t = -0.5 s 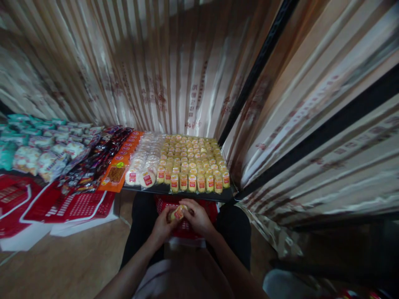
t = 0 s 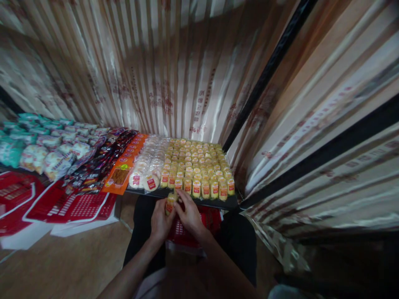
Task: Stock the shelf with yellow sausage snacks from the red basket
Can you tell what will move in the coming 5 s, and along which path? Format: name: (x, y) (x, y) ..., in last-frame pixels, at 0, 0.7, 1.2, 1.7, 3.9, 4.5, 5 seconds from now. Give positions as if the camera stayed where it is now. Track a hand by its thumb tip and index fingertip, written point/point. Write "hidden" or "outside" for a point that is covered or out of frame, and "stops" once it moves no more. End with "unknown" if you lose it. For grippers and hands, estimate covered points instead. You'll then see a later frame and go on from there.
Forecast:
yellow sausage snack with red label: (170, 203) (168, 184) stops
left hand: (174, 207)/(170, 199) (172, 188)/(165, 181) (168, 189)/(165, 183) (168, 188)/(166, 182) unknown

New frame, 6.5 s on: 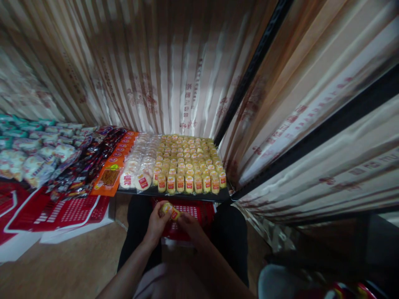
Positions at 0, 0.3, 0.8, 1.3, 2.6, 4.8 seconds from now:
yellow sausage snack with red label: (170, 211) (169, 207) (190, 202) (222, 186) (225, 186) (225, 185)
left hand: (173, 210)/(168, 204) (170, 207)/(167, 198) (189, 201)/(188, 193) (222, 187)/(221, 180) (223, 184)/(224, 181) unknown
right hand: (177, 218)/(175, 215) (173, 215)/(174, 203) (192, 208)/(194, 196) (216, 207)/(225, 194) (218, 205)/(226, 192) unknown

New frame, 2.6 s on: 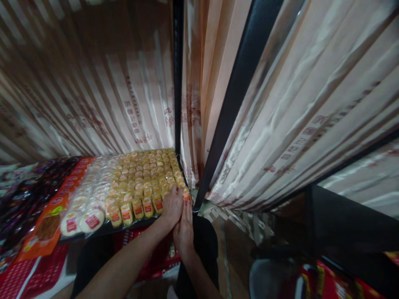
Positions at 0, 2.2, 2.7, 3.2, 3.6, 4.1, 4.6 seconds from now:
yellow sausage snack with red label: hidden hidden hidden hidden (138, 250) (126, 256) (101, 233)

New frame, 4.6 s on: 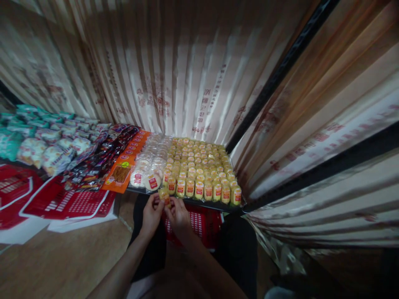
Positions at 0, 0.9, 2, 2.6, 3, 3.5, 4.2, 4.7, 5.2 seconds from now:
yellow sausage snack with red label: (165, 196) (164, 184) (166, 182) (167, 180) (168, 179) hidden hidden hidden hidden
left hand: (165, 199)/(162, 196) (163, 183)/(162, 177) (167, 185)/(164, 176) (165, 184)/(164, 176) (167, 185)/(165, 175) (174, 190)/(167, 178) (184, 189)/(179, 178) stops
right hand: (169, 206)/(169, 198) (179, 203)/(173, 192) (172, 189)/(173, 178) (171, 186)/(173, 177) (172, 186)/(173, 177) (180, 190)/(178, 179) (198, 192)/(203, 182) stops

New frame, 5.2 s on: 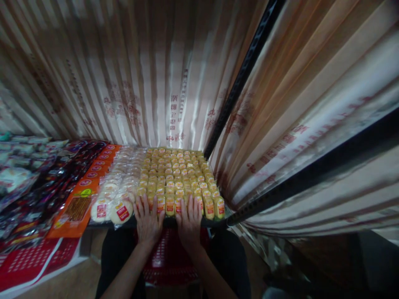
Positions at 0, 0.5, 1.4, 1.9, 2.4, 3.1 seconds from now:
left hand: (161, 210)/(156, 196) (160, 210)/(157, 197) (160, 213)/(158, 202) (201, 219)/(207, 208) stops
right hand: (179, 214)/(181, 200) (182, 216)/(191, 202) (183, 215)/(191, 201) (209, 212)/(224, 203) (206, 210)/(218, 200) (215, 201)/(222, 191)

